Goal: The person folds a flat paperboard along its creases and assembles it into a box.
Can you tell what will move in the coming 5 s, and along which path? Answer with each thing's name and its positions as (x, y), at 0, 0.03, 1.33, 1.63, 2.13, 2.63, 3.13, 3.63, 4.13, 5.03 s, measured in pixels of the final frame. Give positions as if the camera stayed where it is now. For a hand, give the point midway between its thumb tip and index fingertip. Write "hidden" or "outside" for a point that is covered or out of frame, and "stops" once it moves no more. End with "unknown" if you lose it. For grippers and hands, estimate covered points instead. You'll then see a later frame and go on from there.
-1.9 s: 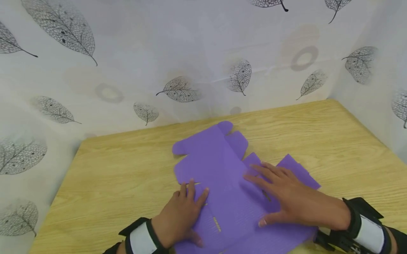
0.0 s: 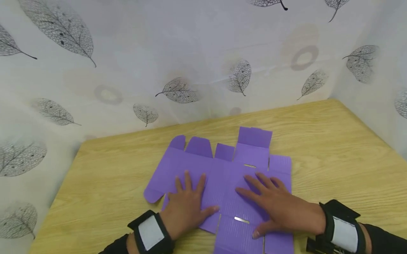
purple paperboard box: (228, 190) (228, 191) (231, 182) (232, 185) (229, 183) (228, 179) (231, 181) (228, 185) stops
left hand: (210, 192) (210, 192) (205, 196) (203, 203) (201, 215) (216, 217) (213, 221) (212, 228) (221, 229) (196, 164)
right hand: (244, 212) (244, 212) (248, 204) (253, 205) (255, 193) (245, 183) (243, 193) (249, 196) (246, 194) (247, 197)

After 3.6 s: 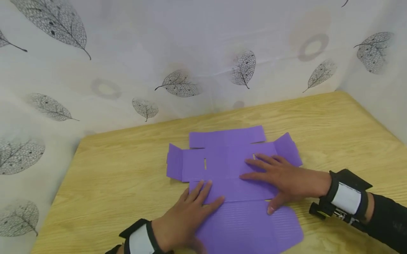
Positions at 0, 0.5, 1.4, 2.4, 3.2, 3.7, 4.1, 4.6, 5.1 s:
left hand: (216, 227) (225, 228) (198, 161) (198, 181) (214, 206) (210, 215) stops
right hand: (254, 195) (250, 193) (252, 196) (252, 196) (250, 195) (232, 150) (227, 142) (230, 145) (234, 156)

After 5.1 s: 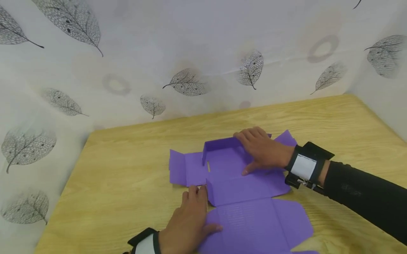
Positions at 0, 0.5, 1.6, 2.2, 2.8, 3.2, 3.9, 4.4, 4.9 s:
purple paperboard box: (237, 183) (237, 183) (237, 181) (238, 181) (239, 181) (239, 182) (239, 181) (239, 182) (252, 182)
left hand: (214, 210) (206, 218) (201, 164) (193, 155) (190, 146) (209, 158) (213, 174) (209, 170) (204, 192)

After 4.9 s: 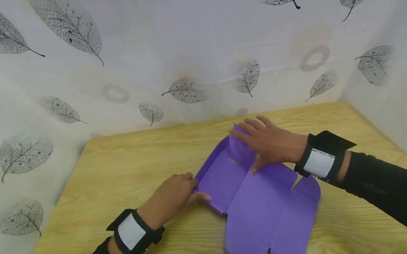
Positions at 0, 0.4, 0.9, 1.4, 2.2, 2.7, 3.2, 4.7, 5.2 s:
purple paperboard box: (251, 187) (251, 180) (246, 178) (245, 179) (245, 182) (246, 183) (245, 184) (231, 173) (233, 168)
left hand: (203, 198) (219, 222) (202, 164) (201, 164) (204, 159) (210, 164) (209, 168) (210, 172) (206, 160)
right hand: (241, 153) (243, 155) (235, 165) (233, 168) (235, 171) (233, 168) (233, 170) (265, 147) (263, 144)

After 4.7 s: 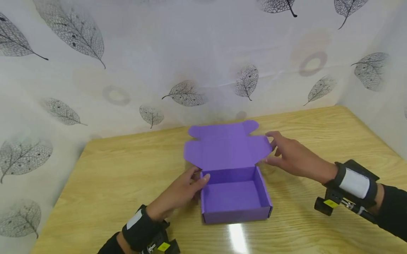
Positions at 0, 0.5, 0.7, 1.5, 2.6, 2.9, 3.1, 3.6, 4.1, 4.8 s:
purple paperboard box: (230, 175) (232, 171) (232, 173) (229, 178) (227, 188) (228, 195) (228, 196) (227, 178) stops
left hand: (209, 175) (205, 162) (198, 153) (191, 151) (198, 186) (202, 189) (205, 192) (194, 174) (195, 170) (197, 165)
right hand: (264, 150) (261, 146) (261, 149) (260, 138) (251, 185) (255, 181) (253, 182) (256, 167) (249, 163) (251, 160)

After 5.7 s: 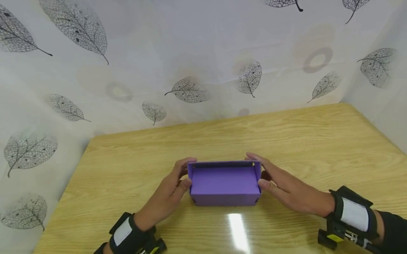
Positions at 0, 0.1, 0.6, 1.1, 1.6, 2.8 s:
purple paperboard box: (225, 183) (224, 183) (227, 187) (229, 189) (229, 185) (232, 180)
left hand: (194, 169) (195, 170) (196, 178) (202, 184) (204, 189) (208, 193)
right hand: (255, 168) (254, 170) (258, 182) (254, 196) (251, 185) (249, 182)

